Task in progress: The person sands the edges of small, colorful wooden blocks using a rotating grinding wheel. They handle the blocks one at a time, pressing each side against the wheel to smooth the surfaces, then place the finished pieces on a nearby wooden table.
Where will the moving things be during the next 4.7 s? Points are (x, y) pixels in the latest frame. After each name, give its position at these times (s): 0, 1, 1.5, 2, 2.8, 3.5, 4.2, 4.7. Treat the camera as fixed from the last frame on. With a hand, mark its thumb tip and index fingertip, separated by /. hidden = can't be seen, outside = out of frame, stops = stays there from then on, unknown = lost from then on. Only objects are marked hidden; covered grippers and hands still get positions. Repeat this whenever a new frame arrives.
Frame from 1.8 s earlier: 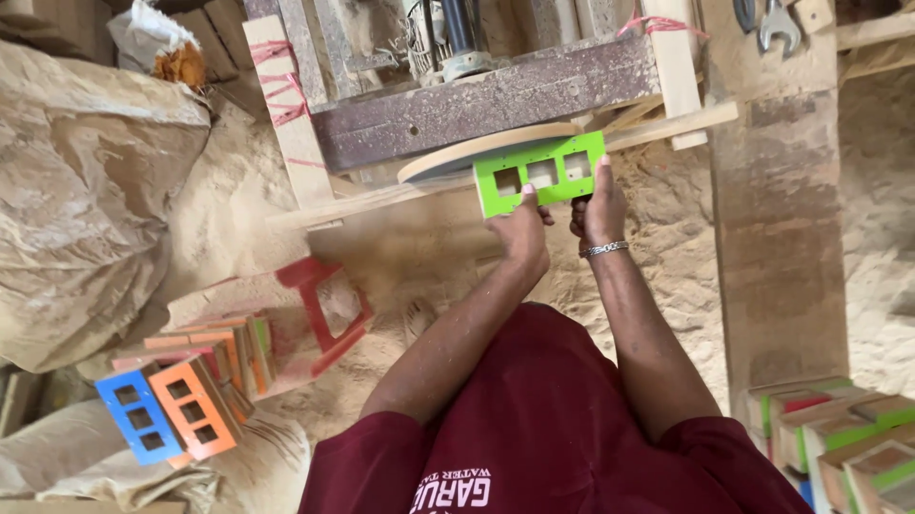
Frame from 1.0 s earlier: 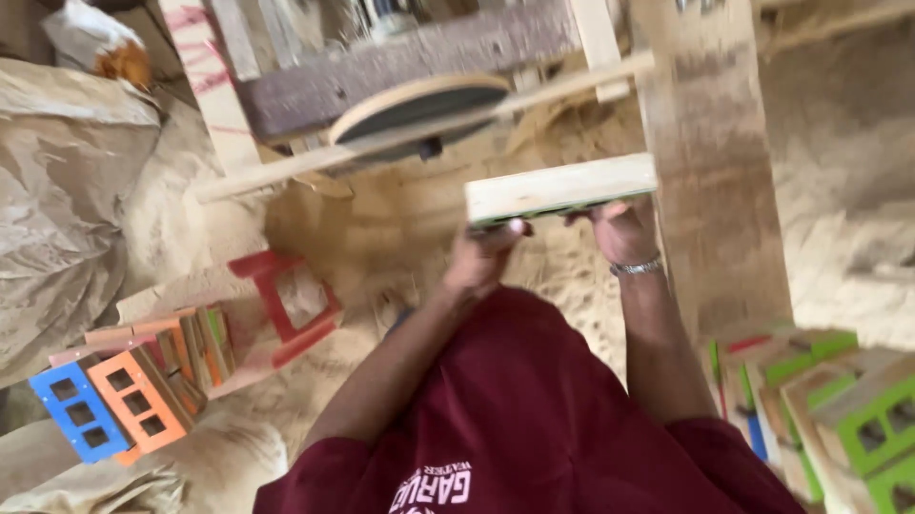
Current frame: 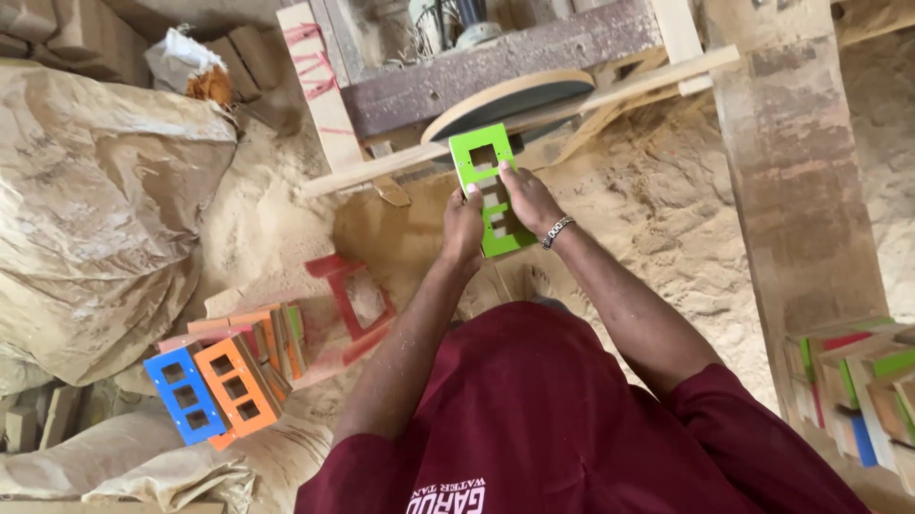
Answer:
green-faced wooden block with three square holes: (492, 191) (545, 164) (590, 149) (637, 209) (466, 185) (581, 156) (480, 202) (447, 171)
left hand: (475, 187)/(487, 184) (524, 156)/(518, 163) (576, 145)/(570, 151) (608, 247)/(600, 200) (449, 182)/(455, 183) (569, 146)/(565, 156) (451, 222)/(448, 216) (424, 195)/(426, 188)
right hand: (505, 162)/(494, 187) (559, 137)/(555, 171) (609, 117)/(595, 143) (657, 235)/(649, 195) (477, 158)/(478, 183) (603, 128)/(588, 144) (532, 194)/(518, 216) (502, 151)/(488, 183)

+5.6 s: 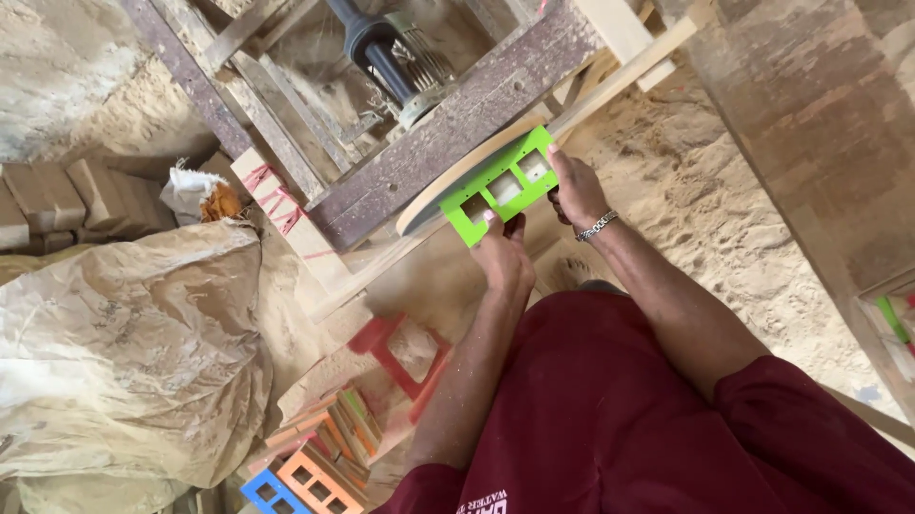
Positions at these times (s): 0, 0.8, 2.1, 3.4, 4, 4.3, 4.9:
green-faced wooden block with three square holes: (503, 187) (609, 229) (522, 190) (492, 268) (504, 243) (526, 229) (608, 224)
left hand: (488, 214)/(484, 204) (574, 279)/(561, 241) (510, 218)/(505, 208) (470, 272)/(486, 265) (483, 243)/(495, 247) (504, 228)/(495, 233) (599, 249)/(582, 225)
right hand: (555, 147)/(552, 183) (697, 224)/(647, 202) (571, 156)/(569, 187) (490, 237)/(494, 259) (506, 212)/(517, 232) (532, 197)/(535, 221) (630, 214)/(612, 209)

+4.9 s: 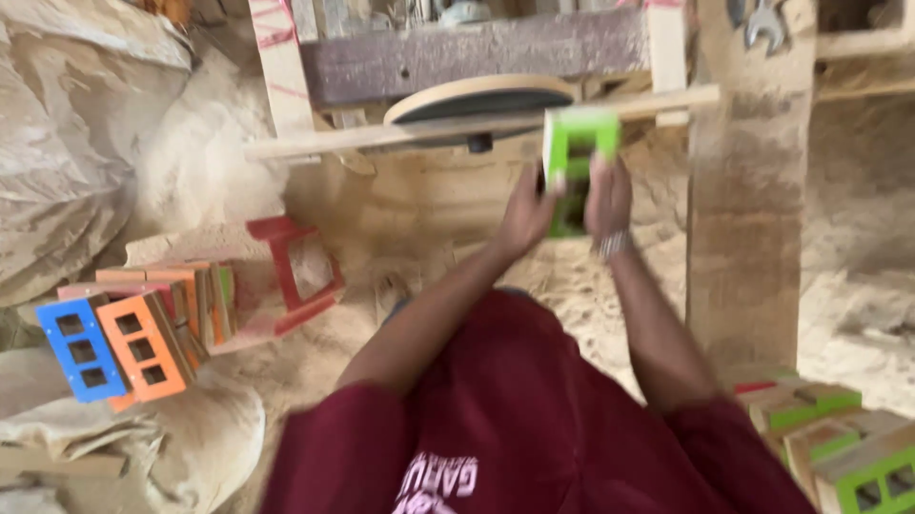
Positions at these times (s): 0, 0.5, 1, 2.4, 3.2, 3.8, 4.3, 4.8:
green-faced wooden block with three square holes: (578, 168) (487, 204) (452, 170) (462, 192) (451, 121) (524, 102) (593, 101) (804, 241)
left hand: (561, 186)/(554, 165) (471, 206)/(472, 196) (436, 158)/(439, 173) (430, 208)/(443, 205) (430, 122)/(440, 130) (509, 110)/(518, 122) (587, 107)/(587, 106) (745, 270)/(762, 238)
right hand: (603, 160)/(585, 160) (507, 183)/(498, 191) (467, 137)/(461, 167) (520, 205)/(538, 187) (498, 112)/(490, 122) (576, 96)/(561, 108) (656, 96)/(629, 99) (831, 320)/(827, 283)

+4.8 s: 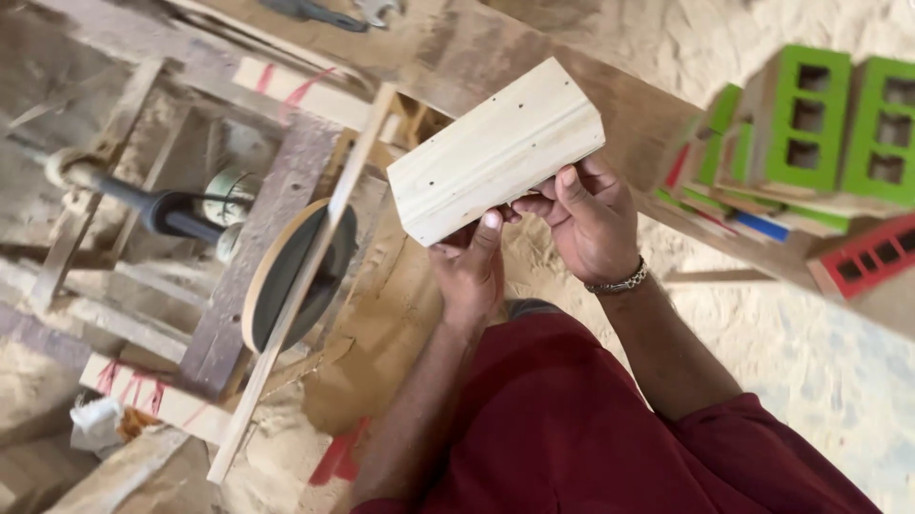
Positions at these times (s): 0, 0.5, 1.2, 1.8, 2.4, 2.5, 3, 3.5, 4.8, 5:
green-faced wooden block with three square holes: (495, 153) (542, 168) (501, 264) (441, 352) (328, 382) (330, 384) (344, 364) (345, 326) (412, 214) (455, 251)
left hand: (496, 210)/(477, 180) (517, 223)/(513, 200) (493, 294)/(488, 286) (437, 396)/(438, 384) (338, 409)/(341, 396) (335, 409)/(340, 396) (349, 385)/(348, 375) (360, 352)/(361, 342) (418, 247)/(408, 243) (459, 303)/(428, 289)
right hand: (573, 171)/(546, 147) (607, 198)/(605, 163) (547, 267)/(534, 229) (454, 320)/(448, 315) (340, 340)/(362, 356) (340, 338)/(363, 355) (350, 316)/(372, 336) (363, 282)/(387, 304) (433, 158)/(423, 180) (498, 195)/(474, 207)

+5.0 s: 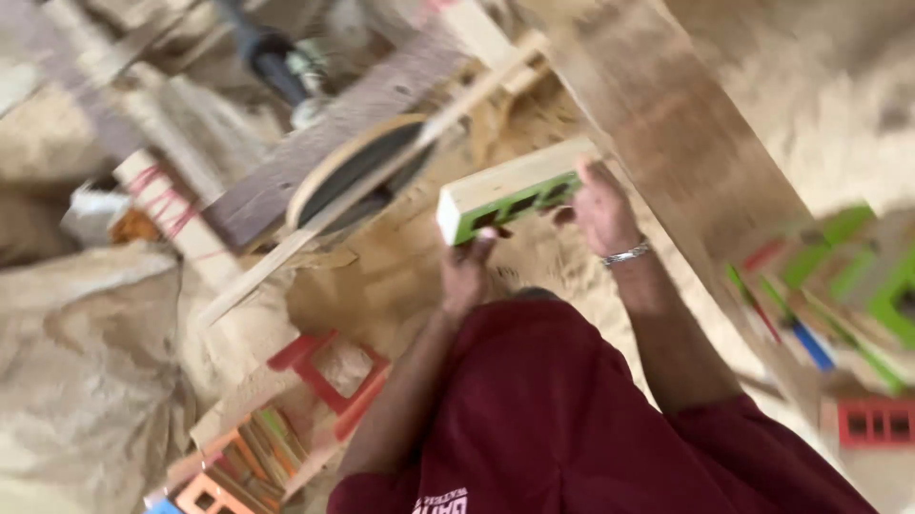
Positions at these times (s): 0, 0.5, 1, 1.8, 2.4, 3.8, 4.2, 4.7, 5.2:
green-faced wooden block with three square holes: (518, 194) (532, 235) (598, 201) (722, 228) (893, 261) hidden hidden hidden hidden
orange-faced wooden block with three square holes: (212, 500) hidden hidden hidden hidden (163, 476) (286, 340) (384, 287) (300, 234)
left hand: (490, 239)/(473, 212) (487, 235)/(487, 211) (539, 203)/(549, 232) (647, 206)/(636, 173) (568, 281)/(569, 266) (205, 453)/(197, 472) (288, 340)/(302, 344) (364, 320)/(362, 308) (292, 257)/(300, 253)
right hand: (587, 170)/(558, 170) (582, 301)/(603, 249) (596, 247)/(683, 227) (691, 276)/(757, 256) (913, 310)/outside (405, 304)/(407, 285) (356, 350)/(328, 299) (429, 302)/(421, 283) (344, 201)/(341, 222)

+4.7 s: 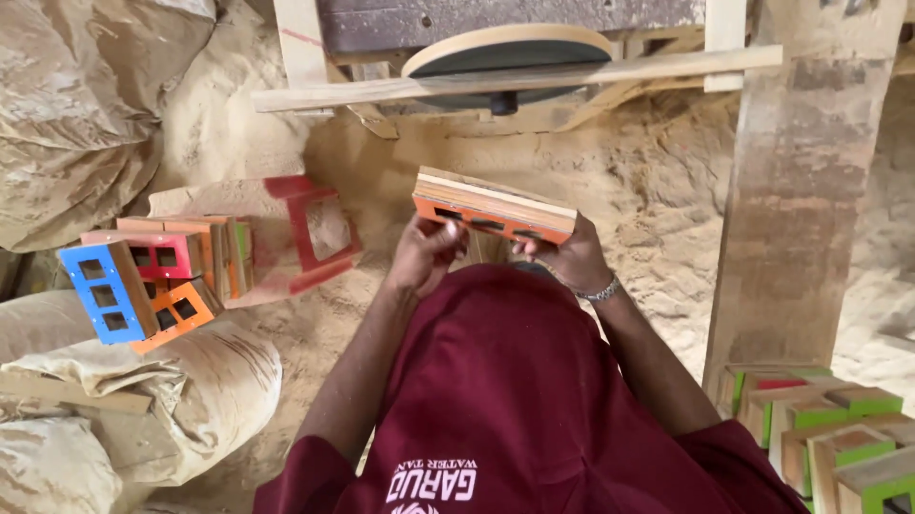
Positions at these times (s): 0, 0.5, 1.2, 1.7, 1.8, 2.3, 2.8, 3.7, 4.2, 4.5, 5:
orange-faced wooden block with three square holes: (495, 208) (438, 109) (439, 95) (530, 86) (544, 82) (619, 81) (638, 198) (472, 82) (485, 81) (517, 78) (559, 72)
left hand: (456, 227)/(455, 214) (406, 122)/(413, 123) (412, 115)/(415, 109) (506, 101)/(513, 110) (522, 99)/(529, 107) (596, 90)/(580, 110) (565, 229)/(554, 185) (439, 100)/(447, 104) (456, 96)/(465, 98) (490, 94)/(497, 97) (532, 86)/(536, 90)
right hand: (529, 247)/(530, 225) (501, 100)/(477, 118) (504, 80)/(482, 109) (603, 65)/(572, 92) (619, 59)/(587, 93) (698, 56)/(664, 87) (735, 236)/(688, 181) (534, 66)/(518, 105) (551, 62)/(532, 102) (586, 65)/(566, 107) (630, 55)/(610, 102)

